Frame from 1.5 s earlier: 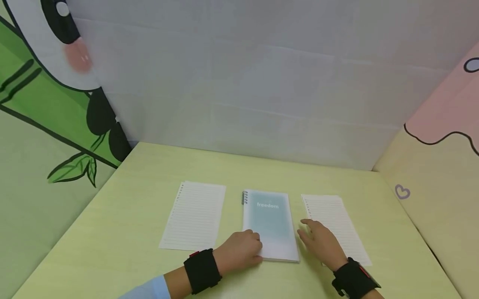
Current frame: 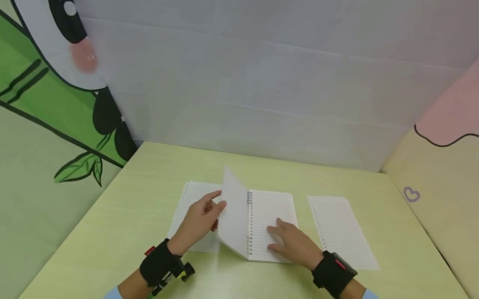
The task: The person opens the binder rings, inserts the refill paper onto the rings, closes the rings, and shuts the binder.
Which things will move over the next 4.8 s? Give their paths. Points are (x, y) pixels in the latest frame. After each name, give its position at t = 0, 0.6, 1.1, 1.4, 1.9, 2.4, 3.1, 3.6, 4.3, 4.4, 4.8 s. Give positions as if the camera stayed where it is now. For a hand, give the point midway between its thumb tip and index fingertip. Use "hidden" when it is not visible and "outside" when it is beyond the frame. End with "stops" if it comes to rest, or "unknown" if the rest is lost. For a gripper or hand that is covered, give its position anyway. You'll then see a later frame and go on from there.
ring binder with pale blue cover: (256, 224) (269, 231) (275, 234) stops
left hand: (218, 197) (215, 220) (218, 235) (220, 236) (240, 216) (263, 200) (267, 201) (266, 201) (267, 205) stops
right hand: (261, 238) (284, 246) (293, 249) (296, 249) (293, 221) (278, 203) (273, 203) (273, 204) (272, 209) stops

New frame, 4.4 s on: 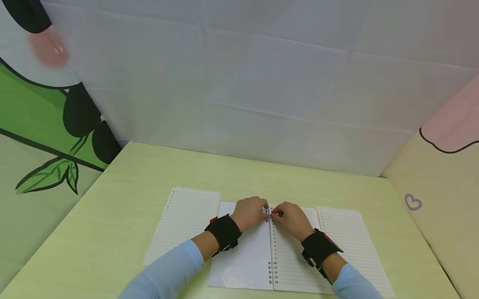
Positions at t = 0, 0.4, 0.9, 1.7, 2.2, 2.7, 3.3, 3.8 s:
left hand: (260, 212) (258, 212) (260, 247) (261, 259) stops
right hand: (265, 215) (266, 215) (274, 240) (269, 261) (268, 261) (268, 262) stops

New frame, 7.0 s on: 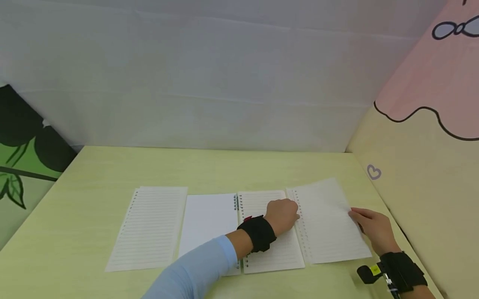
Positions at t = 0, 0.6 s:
lined refill sheet: (328, 222) (319, 213)
left hand: (287, 218) (277, 211)
right hand: (343, 209) (329, 204)

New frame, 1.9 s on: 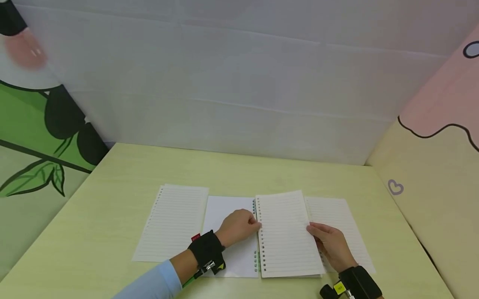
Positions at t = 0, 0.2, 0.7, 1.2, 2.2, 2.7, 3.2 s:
left hand: (248, 228) (247, 228) (250, 208) (251, 207) (252, 213) (257, 244) (256, 249)
right hand: (300, 224) (298, 224) (298, 225) (298, 225) (299, 226) (302, 228) (282, 237)

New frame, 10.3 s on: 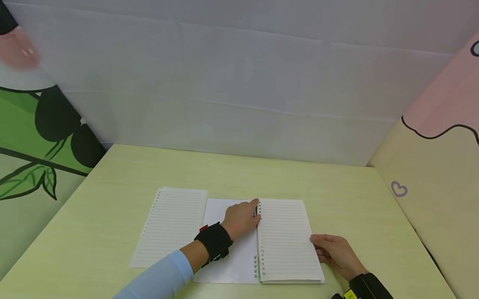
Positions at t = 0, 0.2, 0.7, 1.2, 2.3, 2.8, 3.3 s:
left hand: (251, 209) (251, 209) (250, 215) (249, 217) (253, 226) (258, 251) (257, 259)
right hand: (302, 237) (302, 238) (306, 229) (258, 213) (257, 224) (261, 258) (261, 262)

